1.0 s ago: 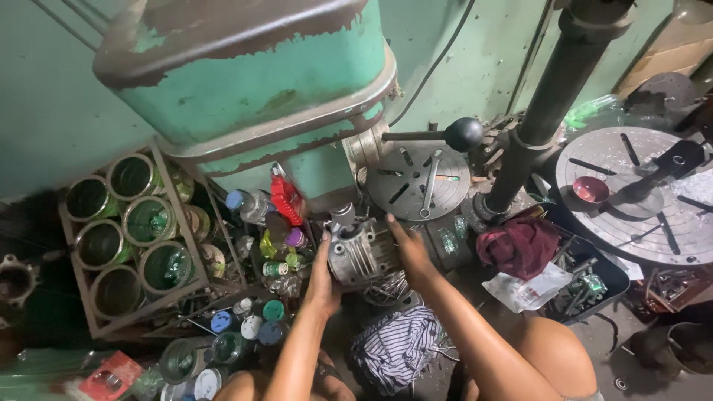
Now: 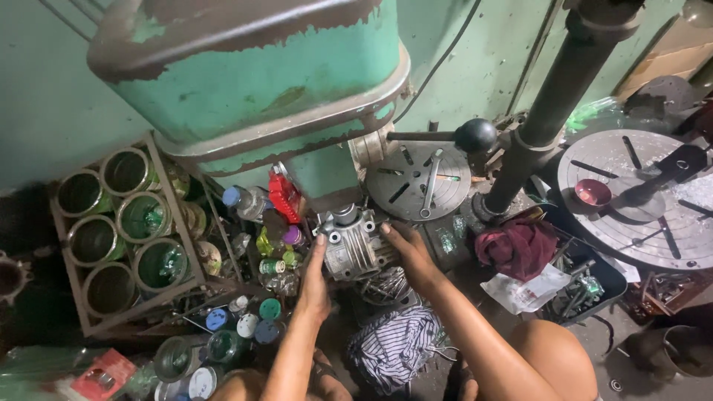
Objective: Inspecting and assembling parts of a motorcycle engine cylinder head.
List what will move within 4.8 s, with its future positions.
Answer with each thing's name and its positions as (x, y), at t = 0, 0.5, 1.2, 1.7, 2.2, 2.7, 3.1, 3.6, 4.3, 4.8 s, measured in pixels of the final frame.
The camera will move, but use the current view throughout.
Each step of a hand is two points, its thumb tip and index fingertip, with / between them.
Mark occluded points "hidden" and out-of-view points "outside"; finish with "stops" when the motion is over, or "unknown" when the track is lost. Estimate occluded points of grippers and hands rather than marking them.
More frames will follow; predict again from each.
finned aluminum cylinder head: (355, 247) (354, 246) (352, 244) (354, 266) (379, 305) (396, 339) (393, 333) (395, 341) (394, 338) (393, 361)
left hand: (325, 228)/(324, 226) (325, 232)/(329, 227) (325, 231)/(328, 227) (334, 248)/(339, 257) (382, 316)/(373, 282) (354, 318)/(384, 315) (352, 311)/(381, 312) (352, 313)/(381, 314) (358, 318)/(383, 318) (364, 353)/(396, 312)
right hand: (381, 226)/(376, 225) (383, 227)/(380, 228) (371, 236)/(376, 229) (369, 259)/(375, 254) (379, 337)/(413, 302) outside/(451, 378) outside (430, 399)/outside outside/(422, 397) (432, 388)/(443, 343)

